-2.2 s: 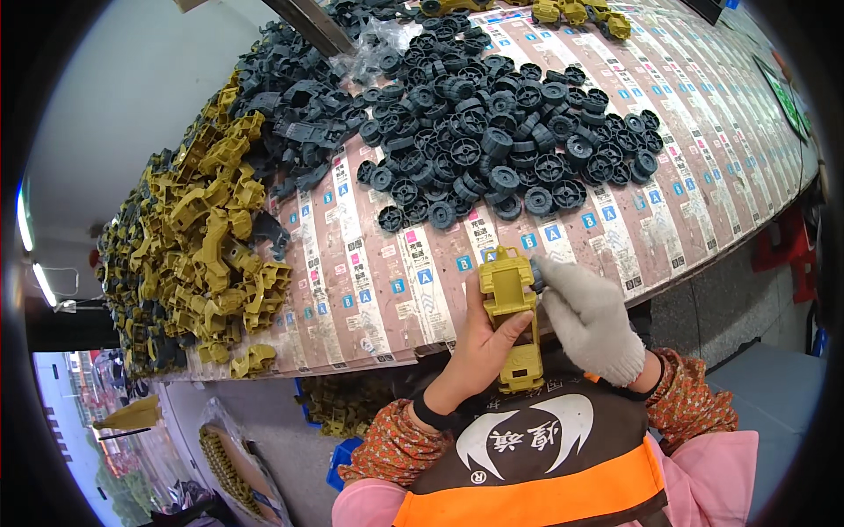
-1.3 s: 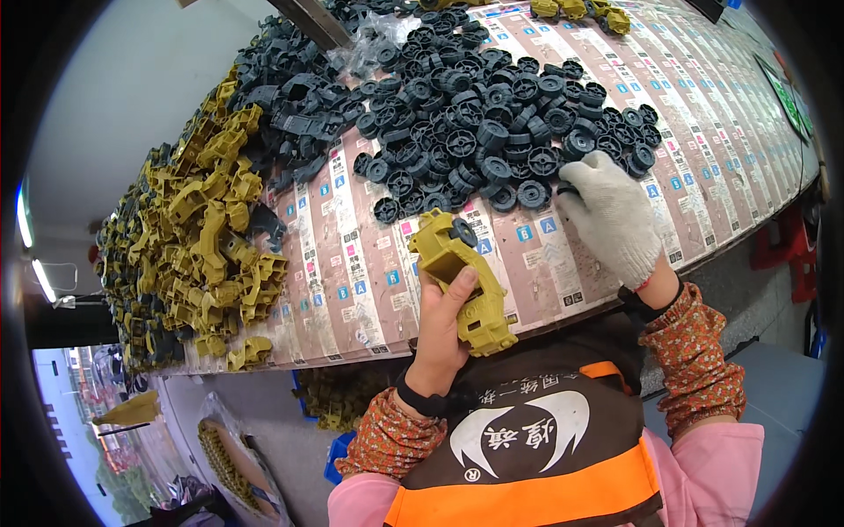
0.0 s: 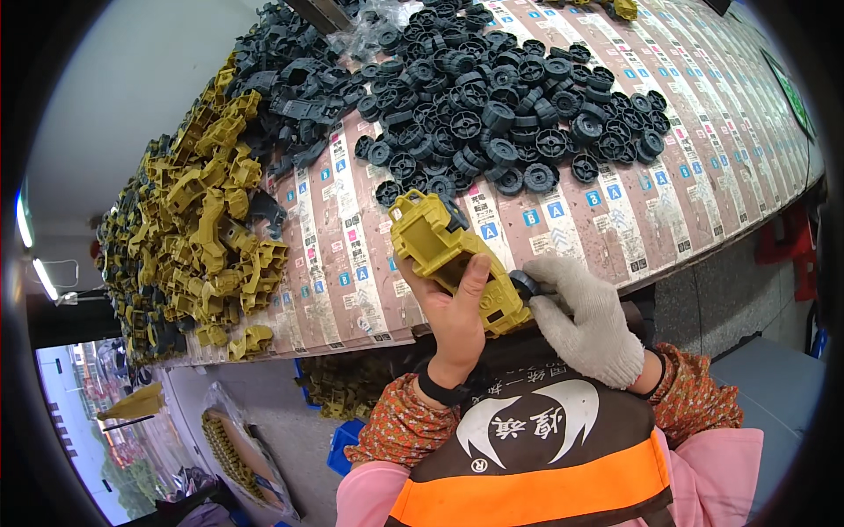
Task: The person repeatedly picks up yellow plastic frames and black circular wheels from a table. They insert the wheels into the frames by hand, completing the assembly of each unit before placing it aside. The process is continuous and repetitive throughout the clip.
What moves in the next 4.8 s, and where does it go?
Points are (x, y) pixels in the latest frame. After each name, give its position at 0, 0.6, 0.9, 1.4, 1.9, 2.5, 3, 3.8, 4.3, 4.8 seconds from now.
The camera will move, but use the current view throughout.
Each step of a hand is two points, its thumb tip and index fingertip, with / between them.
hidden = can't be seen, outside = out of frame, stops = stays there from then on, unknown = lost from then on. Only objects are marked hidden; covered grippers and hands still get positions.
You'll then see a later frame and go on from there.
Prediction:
yellow plastic toy car frame: (462, 263) (495, 265) (521, 308) (476, 263) (478, 291) (508, 297) (491, 289) (464, 269) stops
black plastic wheel: (456, 215) (439, 227) (431, 233) (418, 243) (439, 243) (479, 263) (453, 246) (425, 246) (405, 246) (406, 256)
black plastic wheel: (538, 178) (538, 178) (538, 178) (538, 178) (537, 178) (529, 250) (496, 230) (448, 209) stops
black plastic wheel: hidden hidden hidden hidden hidden (549, 175) (549, 178) (525, 277) stops
left hand: (481, 259)/(421, 227) (520, 271)/(475, 219) (527, 308)/(509, 227) (468, 251)/(464, 220) (470, 256)/(462, 229) (521, 283)/(474, 223) (504, 266)/(462, 214) (460, 244)/(428, 216) (471, 248)/(404, 212) (479, 255)/(392, 216)
right hand: (544, 300)/(535, 272) (558, 287)/(545, 282) (575, 296)/(543, 259) (557, 240)/(556, 210) (545, 191)/(548, 174) (541, 265)/(529, 236) (568, 192)/(561, 176) (532, 288)/(526, 270) (535, 292)/(524, 264) (542, 295)/(527, 264)

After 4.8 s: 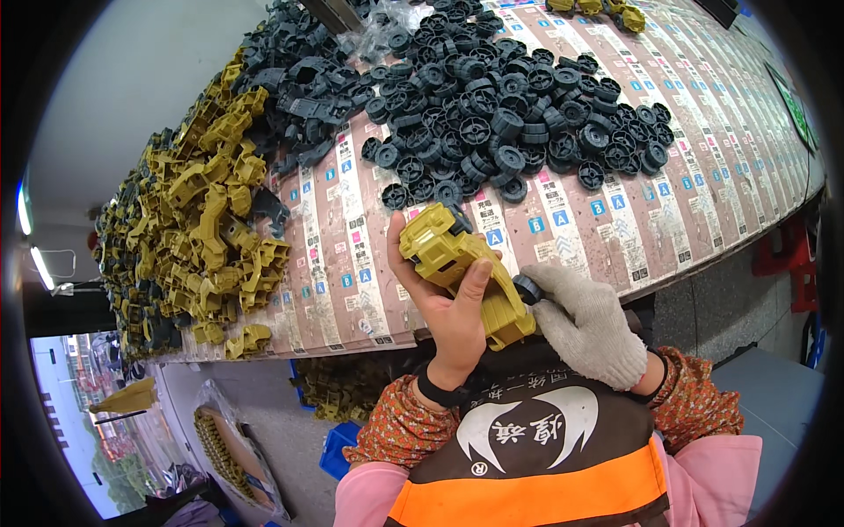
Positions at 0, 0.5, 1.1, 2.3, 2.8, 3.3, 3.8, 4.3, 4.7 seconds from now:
yellow plastic toy car frame: (468, 274) (483, 277) outside (628, 16) stops
yellow plastic toy car frame: (266, 266) (266, 266) (266, 266) (272, 250) (457, 270) (462, 282) (481, 294) (495, 308) (507, 309)
black plastic wheel: (458, 219) (477, 223) hidden hidden hidden hidden hidden hidden hidden
black plastic wheel: hidden hidden hidden hidden hidden (592, 185) (544, 241) (517, 253) (486, 243)
left hand: (486, 260)/(399, 219) (517, 277)/(408, 240) (377, 242)/(359, 217) (285, 257)/(258, 238) (459, 314)/(471, 316) (424, 285)/(401, 245) (463, 264)/(475, 241) (495, 287)/(494, 261) (515, 302)/(494, 260)
right hand: (546, 302)/(532, 271) (540, 331)/(533, 279) outside/(579, 14) (632, 207)/(613, 179) (634, 166)/(632, 160) (598, 186)/(602, 167) (545, 248)/(536, 223) (524, 269)/(516, 234) (538, 293)/(526, 263)

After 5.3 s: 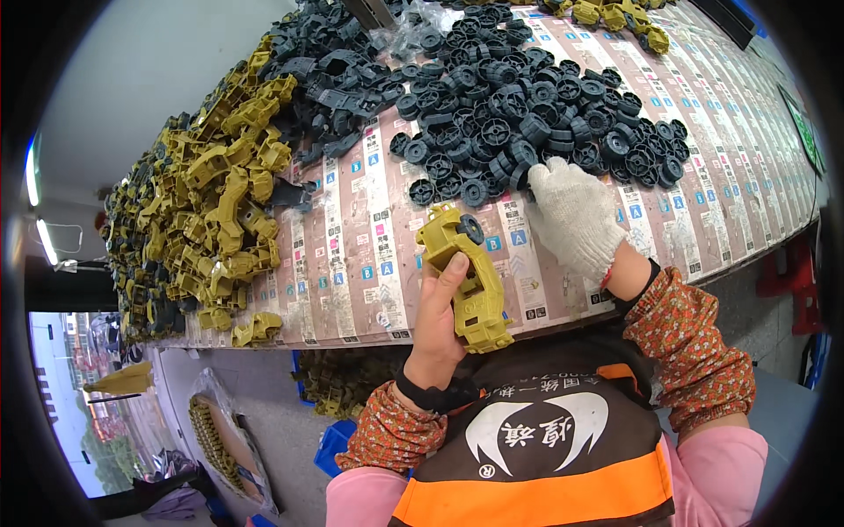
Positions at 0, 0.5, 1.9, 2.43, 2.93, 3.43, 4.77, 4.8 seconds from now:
yellow plastic toy car frame: (466, 279) (463, 272) (505, 306) (536, 273) (511, 293) (524, 298) (502, 262) (501, 262)
black plastic wheel: (471, 229) (461, 219) hidden (500, 297) (498, 279) (496, 264) (455, 219) (453, 219)
black plastic wheel: (531, 192) (523, 299) hidden hidden hidden hidden hidden hidden
black plastic wheel: hidden (567, 194) (612, 207) (621, 220) (574, 235) (561, 240) (506, 198) (504, 197)
left hand: (457, 257)/(469, 245) (453, 251)/(458, 232) (516, 300)/(507, 261) (461, 288)/(485, 233) (517, 276)/(519, 259) (540, 292)/(513, 255) (500, 245)/(504, 227) (496, 245)/(502, 227)
right hand: (533, 200)/(544, 185) (535, 309)/(515, 280) (610, 208)/(614, 201) (617, 225)/(622, 223) (577, 251)/(578, 217) (569, 265)/(568, 229) (609, 209)/(590, 182) (602, 228)/(581, 201)

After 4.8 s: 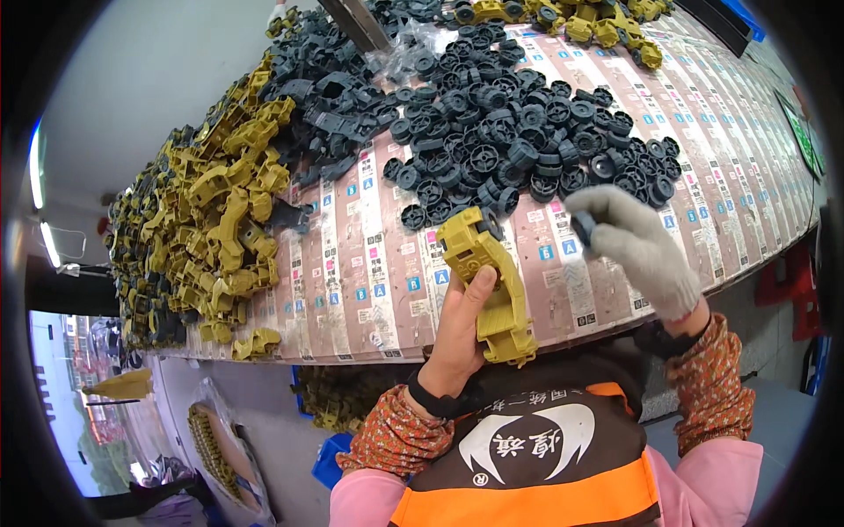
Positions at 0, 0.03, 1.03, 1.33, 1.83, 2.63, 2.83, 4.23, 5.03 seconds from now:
yellow plastic toy car frame: (488, 286) (487, 286) (475, 287) (477, 305) (509, 85) hidden hidden hidden hidden
yellow plastic toy car frame: hidden hidden hidden hidden hidden (217, 188) (216, 188) (475, 317) (498, 327)
black plastic wheel: (442, 245) (439, 245) (424, 272) (419, 280) hidden hidden hidden hidden hidden
black plastic wheel: (491, 224) (488, 223) (477, 240) (471, 243) hidden hidden hidden hidden hidden
black plastic wheel: (584, 228) (576, 243) (527, 306) hidden hidden hidden hidden hidden hidden
black plastic wheel: hidden hidden hidden hidden hidden hidden hidden (564, 258) (523, 278)
left hand: (484, 270)/(490, 252) (480, 270)/(488, 252) (490, 285)/(464, 255) (506, 314)/(467, 274) (448, 232)/(404, 183) (251, 226)/(230, 205) (234, 211)/(212, 199) (450, 281)/(484, 282) (516, 316)/(481, 270)
right hand: (592, 233)/(574, 206) (584, 252)/(564, 225) (543, 325)/(530, 297) (549, 342)/(530, 302) (522, 141)/(532, 133) (581, 116)/(566, 94) (640, 157)/(625, 131) (568, 272)/(558, 239) (538, 292)/(528, 256)

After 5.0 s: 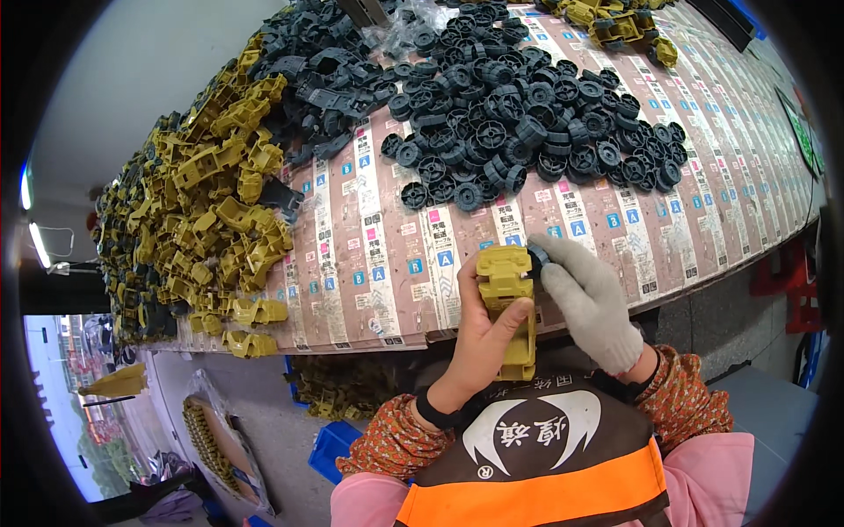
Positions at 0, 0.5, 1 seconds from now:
yellow plastic toy car frame: (508, 311) (518, 311) (484, 298)
black plastic wheel: (535, 260) (549, 266) (491, 238)
left hand: (527, 299)/(489, 251) (539, 303)/(513, 249) (479, 261)/(474, 243)
right hand: (551, 275)/(540, 237) (567, 277)/(550, 248) (584, 175)/(589, 166)

